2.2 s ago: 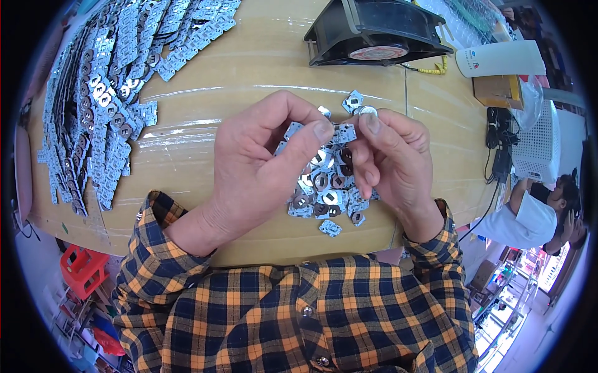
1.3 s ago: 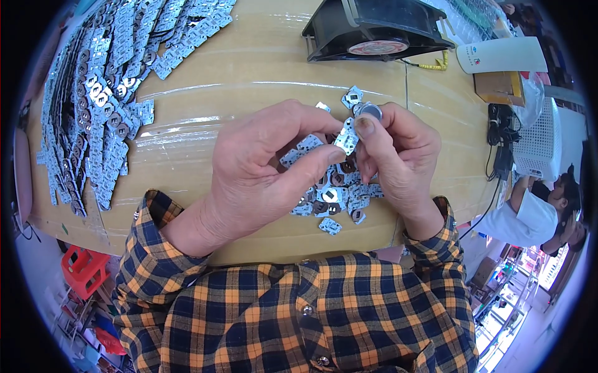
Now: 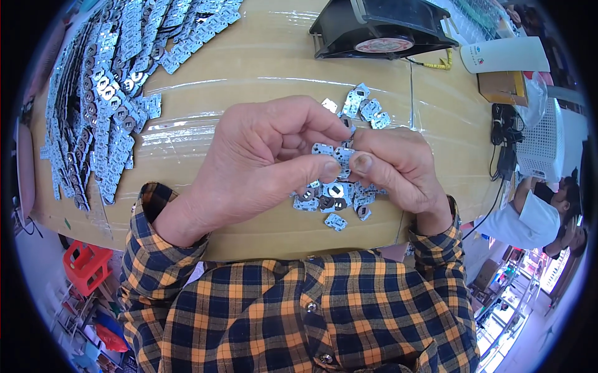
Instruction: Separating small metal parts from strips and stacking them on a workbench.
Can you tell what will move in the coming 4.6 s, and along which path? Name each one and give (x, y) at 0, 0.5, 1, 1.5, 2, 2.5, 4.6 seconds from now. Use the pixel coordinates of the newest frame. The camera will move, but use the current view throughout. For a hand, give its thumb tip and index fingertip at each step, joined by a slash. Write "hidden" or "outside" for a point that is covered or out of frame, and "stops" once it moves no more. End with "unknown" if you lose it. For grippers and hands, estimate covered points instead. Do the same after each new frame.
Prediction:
partial strip of small circuit boards: (335, 157) (342, 155) (344, 137) (343, 137) (335, 137) (343, 160) hidden
long strip of small circuit boards: (199, 39) (199, 39) (199, 39) (199, 39) (199, 39) (199, 39) (252, 107)
left hand: (331, 163)/(341, 129) (333, 146)/(343, 131) (321, 139)/(336, 122) (319, 142)/(332, 126) (327, 144)/(334, 128) (332, 154)/(344, 143) (217, 138)/(198, 116)
right hand: (358, 158)/(361, 169) (372, 139)/(370, 171) (362, 126)/(365, 158) (360, 122)/(364, 154) (359, 140)/(360, 157) (359, 146)/(350, 176) (380, 170)/(364, 193)

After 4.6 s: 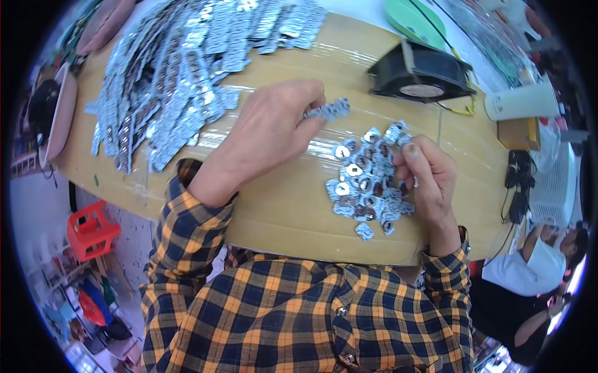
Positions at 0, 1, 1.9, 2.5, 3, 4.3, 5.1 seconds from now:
long strip of small circuit boards: (316, 112) (396, 96) (388, 142) (397, 141) (399, 126) (381, 140) (398, 134)
left hand: (315, 113)/(306, 96) (410, 87)/(400, 80) (399, 149)/(398, 139) (413, 142)/(407, 140) (396, 124)/(409, 110) (399, 136)/(397, 132) (394, 128)/(407, 117)
right hand: (413, 144)/(402, 164) (448, 114)/(437, 130) (428, 139)/(424, 148) (429, 126)/(426, 153) (423, 115)/(418, 134) (416, 133)/(413, 145) (417, 120)/(411, 141)

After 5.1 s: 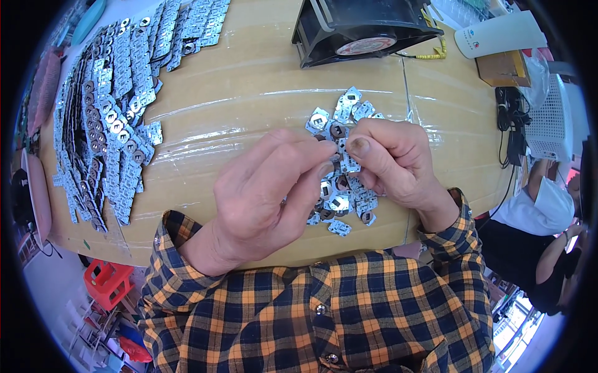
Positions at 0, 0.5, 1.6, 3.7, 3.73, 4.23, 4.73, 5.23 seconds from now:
long strip of small circuit boards: (335, 159) (313, 165) (300, 176) (302, 167) (302, 167) (305, 161) (308, 155) (318, 153)
left hand: (318, 163)/(330, 148) (314, 167)/(313, 156) (312, 177)/(319, 161) (299, 171)/(312, 152) (299, 170)/(313, 152) (306, 168)/(310, 146) (299, 166)/(306, 144) (290, 166)/(295, 147)
right hand: (354, 139)/(354, 166) (350, 140)/(349, 168) (341, 169)/(351, 173) (338, 158)/(344, 165) (337, 163)/(342, 167) (329, 174)/(339, 166) (344, 140)/(344, 172) (340, 144)/(346, 174)

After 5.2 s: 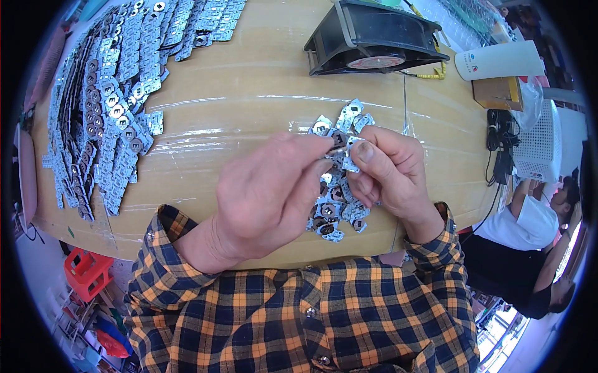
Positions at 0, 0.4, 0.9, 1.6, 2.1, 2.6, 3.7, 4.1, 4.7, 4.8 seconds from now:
long strip of small circuit boards: (340, 152) (333, 158) (330, 162) (332, 185) (337, 170) (338, 170) (345, 185) (329, 170) hidden hidden
bunch of circuit board strips: (218, 18) (218, 18) (218, 18) (218, 18) (218, 18) (218, 18) (218, 18) (218, 18) (184, 12) (181, 14)
left hand: (312, 162)/(324, 143) (317, 171)/(329, 153) (325, 175)/(332, 156) (324, 186)/(328, 170) (314, 172)/(325, 157) (312, 176)/(324, 164) (333, 191)/(347, 173) (319, 195)/(313, 176) (174, 39)/outside (175, 17)/outside
right hand: (360, 146)/(361, 175) (361, 150)/(361, 171) (353, 168)/(357, 169) (350, 182)/(351, 194) (354, 154)/(354, 184) (352, 155)/(344, 180) (359, 164)/(350, 196) (349, 153)/(338, 187) (333, 175)/(337, 216) (327, 177)/(333, 219)

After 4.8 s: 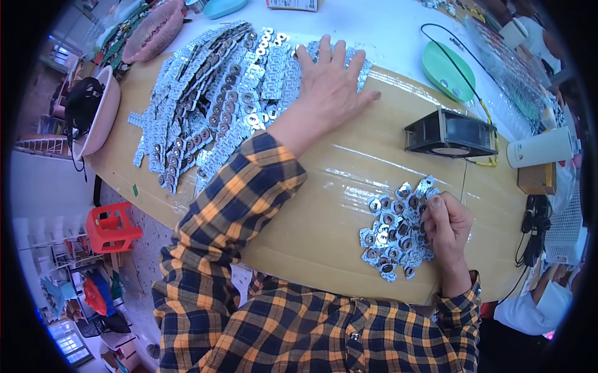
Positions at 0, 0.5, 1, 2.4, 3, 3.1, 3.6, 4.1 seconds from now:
bunch of circuit board strips: (336, 68) (330, 90) (316, 133) (318, 145) stops
long strip of small circuit boards: hidden hidden hidden (228, 195) (243, 207) stops
left hand: (375, 90)/(361, 51) (368, 107)/(367, 65) (337, 170)/(353, 133) (212, 239)/(188, 222) (159, 259)/(161, 258) (181, 252)/(183, 251) (214, 203)/(213, 198) (208, 212)/(209, 209)
right hand: (438, 196)/(431, 220) (467, 237)/(458, 257) (445, 212)/(438, 231) (399, 246)/(393, 260) (351, 273)/(346, 285) (346, 271)/(341, 283) (310, 219)/(310, 232) (311, 185)/(314, 202)

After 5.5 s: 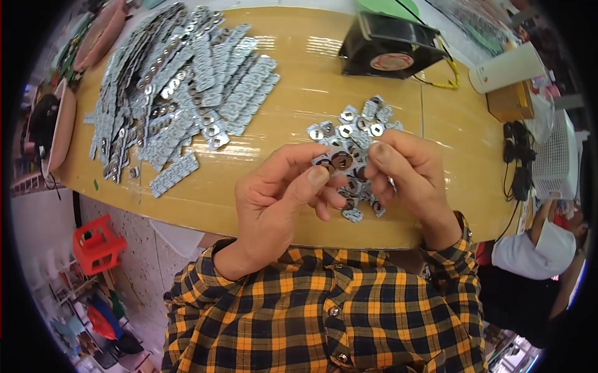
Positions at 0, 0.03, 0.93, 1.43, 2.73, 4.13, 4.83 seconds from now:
short piece of circuit board strip: (334, 162) (339, 161) (347, 175) (350, 184) (358, 160) (355, 160) (363, 169)
left hand: (318, 172)/(330, 148) (328, 169)/(340, 145) (348, 166)/(358, 156) (349, 177)/(358, 167) (336, 157)/(342, 138) (337, 162)/(343, 151) (347, 163)/(354, 158)
right hand: (378, 147)/(374, 175) (380, 145)/(376, 173) (384, 166)/(386, 186) (373, 179)/(381, 190) (372, 142)/(366, 163) (366, 147)/(369, 170) (366, 152)/(362, 173)

